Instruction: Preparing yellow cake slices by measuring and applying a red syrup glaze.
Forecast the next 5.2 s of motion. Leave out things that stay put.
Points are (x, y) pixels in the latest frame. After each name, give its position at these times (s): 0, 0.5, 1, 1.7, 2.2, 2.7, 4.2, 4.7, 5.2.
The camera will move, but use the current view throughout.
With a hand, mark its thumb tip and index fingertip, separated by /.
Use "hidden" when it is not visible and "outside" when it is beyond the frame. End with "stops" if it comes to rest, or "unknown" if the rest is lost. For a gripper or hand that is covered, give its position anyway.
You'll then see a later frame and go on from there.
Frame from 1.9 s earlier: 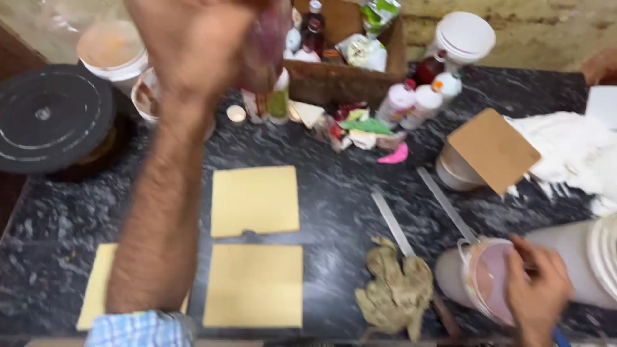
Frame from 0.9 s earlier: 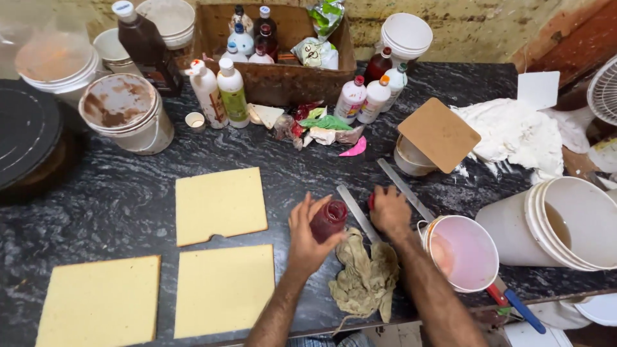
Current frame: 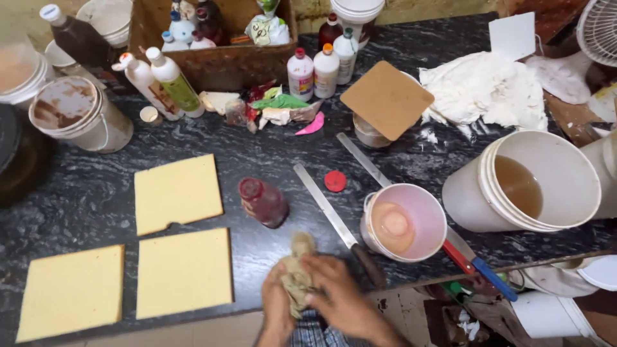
red syrup bottle: (263, 202) (263, 202) (339, 205) (344, 208) (341, 207) (346, 206) (340, 215) (343, 185) (303, 160)
khaki cleaning rag: (298, 273) (315, 260) stops
small clear measuring cup: (393, 224) (401, 226) (408, 228) (404, 221) (402, 220) (402, 219) (408, 220) (421, 214) (407, 207)
left hand: (280, 265)/(291, 258) (294, 222)/(245, 199) (325, 228)/(330, 181) (326, 212)/(353, 185) (326, 212)/(346, 185) (325, 210)/(351, 184) (317, 237)/(335, 191) (334, 209)/(322, 170) (323, 178)/(288, 150)
right hand: (313, 288)/(309, 263) (402, 224)/(393, 213) (421, 234)/(424, 221) (410, 230)/(412, 216) (409, 228)/(409, 214) (408, 226)/(408, 214) (416, 227)/(416, 213) (431, 221)/(432, 206) (420, 219)/(416, 210)

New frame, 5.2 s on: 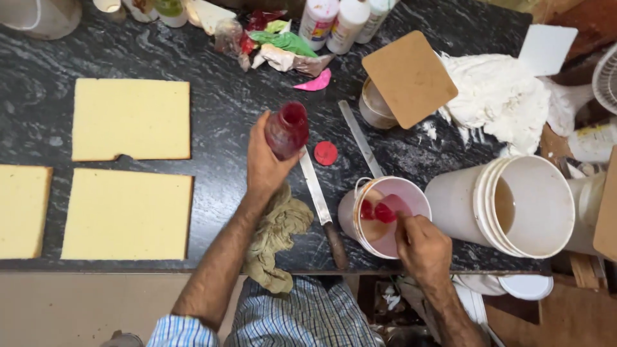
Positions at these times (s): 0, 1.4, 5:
red syrup bottle: (286, 132) (290, 123) outside
red bottle cap: (326, 152) (286, 112) outside
left hand: (303, 154)/(268, 112) (308, 148)/(274, 107) outside
right hand: (398, 223)/(397, 213) (294, 130)/(265, 104) unknown

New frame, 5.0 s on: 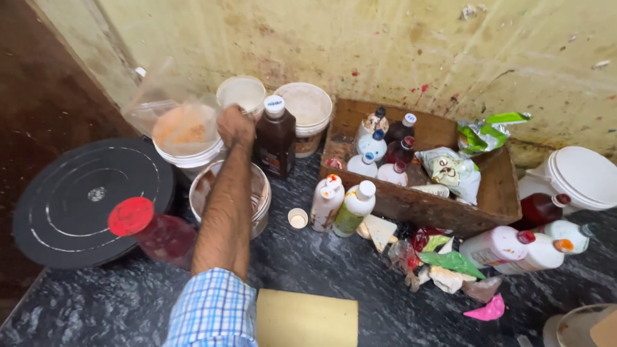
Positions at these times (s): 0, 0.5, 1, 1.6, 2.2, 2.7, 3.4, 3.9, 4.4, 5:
small stained white tub: (241, 97) (280, 45) outside outside outside outside outside outside outside outside
left hand: (252, 115)/(244, 111) (279, 89)/(265, 76) outside outside outside outside outside outside outside outside

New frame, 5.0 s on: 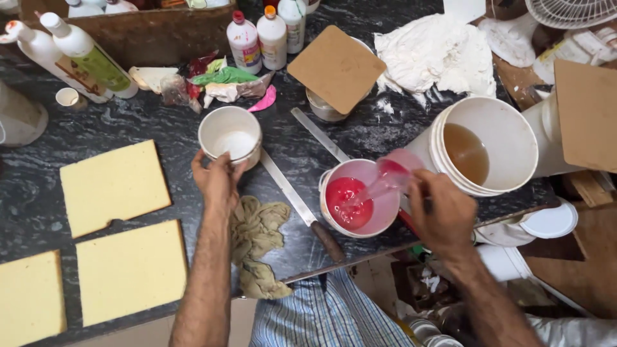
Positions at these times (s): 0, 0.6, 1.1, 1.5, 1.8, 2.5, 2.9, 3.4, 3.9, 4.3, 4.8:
small clear measuring cup: (395, 172) (350, 189) (347, 191) (373, 173) (340, 185) (349, 188) (375, 175) (388, 173) (477, 145) (464, 140) (426, 157)
small pinkish-white mixing bucket: (360, 198) (363, 201) (357, 201) (340, 190) (349, 201) (341, 196) (346, 194) (367, 197) (381, 189) (383, 185) (374, 186)
small stained white tub: (230, 138) (212, 126) stops
left hand: (228, 154)/(207, 147) (343, 215)/(334, 188) (339, 224)/(324, 189) (328, 212)/(313, 184) (336, 227)/(317, 196) (333, 219)/(312, 191) (332, 219)/(314, 188) (347, 222)/(330, 187) (353, 214)/(335, 180) (354, 210)/(332, 179) (352, 207)/(335, 179)
right hand: (411, 182)/(416, 173) (367, 198)/(359, 184) (345, 197)/(342, 187) (382, 185)/(386, 173) (344, 201)/(337, 186) (366, 188)/(361, 176) (386, 191)/(387, 182) (404, 180)/(404, 167) (484, 141)/(489, 126) (480, 142)/(479, 128) (445, 162)/(452, 153)

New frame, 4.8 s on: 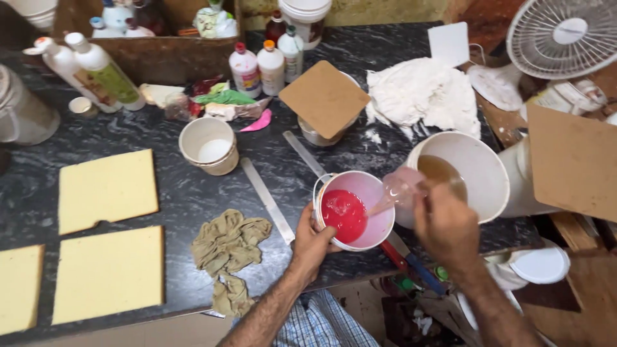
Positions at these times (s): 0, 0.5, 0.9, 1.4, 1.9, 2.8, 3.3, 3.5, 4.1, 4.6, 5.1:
khaki cleaning rag: (229, 251) (229, 251) (229, 251) (229, 251) (229, 251) (229, 251) (229, 251) (229, 251) (229, 251) (229, 251) (228, 236)
small clear measuring cup: (402, 187) hidden hidden hidden hidden hidden hidden hidden hidden (330, 197) (315, 200)
small pinkish-white mixing bucket: (355, 210) (325, 211) stops
white food-colouring bottle with red top: (245, 70) (245, 70) (245, 70) (253, 60) (258, 55) (276, 169) (277, 161) (270, 144) (264, 115) stops
left hand: (334, 230)/(322, 201) (305, 228)/(294, 201) (288, 187)/(277, 171) (267, 68)/(238, 53) (273, 78)/(250, 38) (282, 184)/(304, 162) (284, 183)/(277, 146) (283, 159)/(266, 131) (251, 159)/(235, 145) (268, 230)/(258, 218) (231, 239)/(233, 225)
right hand: (419, 193)/(426, 185) (320, 207)/(314, 200) (328, 202)/(320, 192) (343, 231)/(333, 221) (341, 220)/(331, 208) (340, 201)/(341, 188) (326, 205)/(324, 202) (324, 222)/(310, 209) (326, 216)/(317, 204) (344, 202)/(342, 184) (323, 204)/(319, 192)

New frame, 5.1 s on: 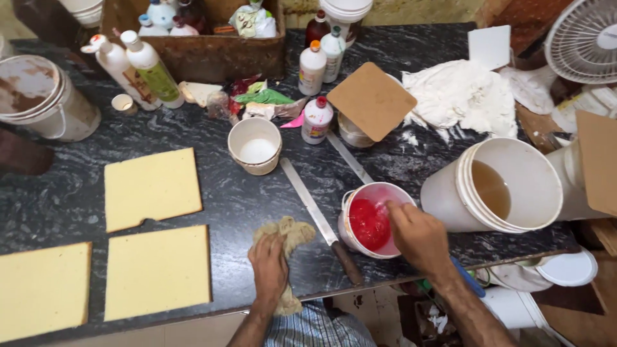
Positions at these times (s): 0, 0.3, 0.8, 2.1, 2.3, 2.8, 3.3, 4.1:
khaki cleaning rag: (285, 247) (340, 176) (327, 186) stops
small clear measuring cup: (386, 212) (390, 212) (397, 212) (288, 214) (292, 202) (286, 201) (280, 200) (286, 219)
small pinkish-white mixing bucket: (377, 220) (377, 220) (386, 223) (276, 234) (275, 232) (283, 233) (275, 227) (281, 233)
left hand: (284, 248)/(284, 234) (327, 163)/(328, 175) (367, 229)/(353, 213) (276, 255)/(253, 230) (273, 255)/(252, 226) (283, 256)/(257, 225) (273, 249)/(247, 223) (287, 251)/(259, 224)
right hand: (394, 216)/(390, 204) (380, 219)/(378, 216) (412, 211)/(405, 195) (304, 214)/(304, 201) (309, 214)/(304, 204) (291, 230)/(278, 215) (295, 207)/(291, 197) (294, 220)/(284, 208)

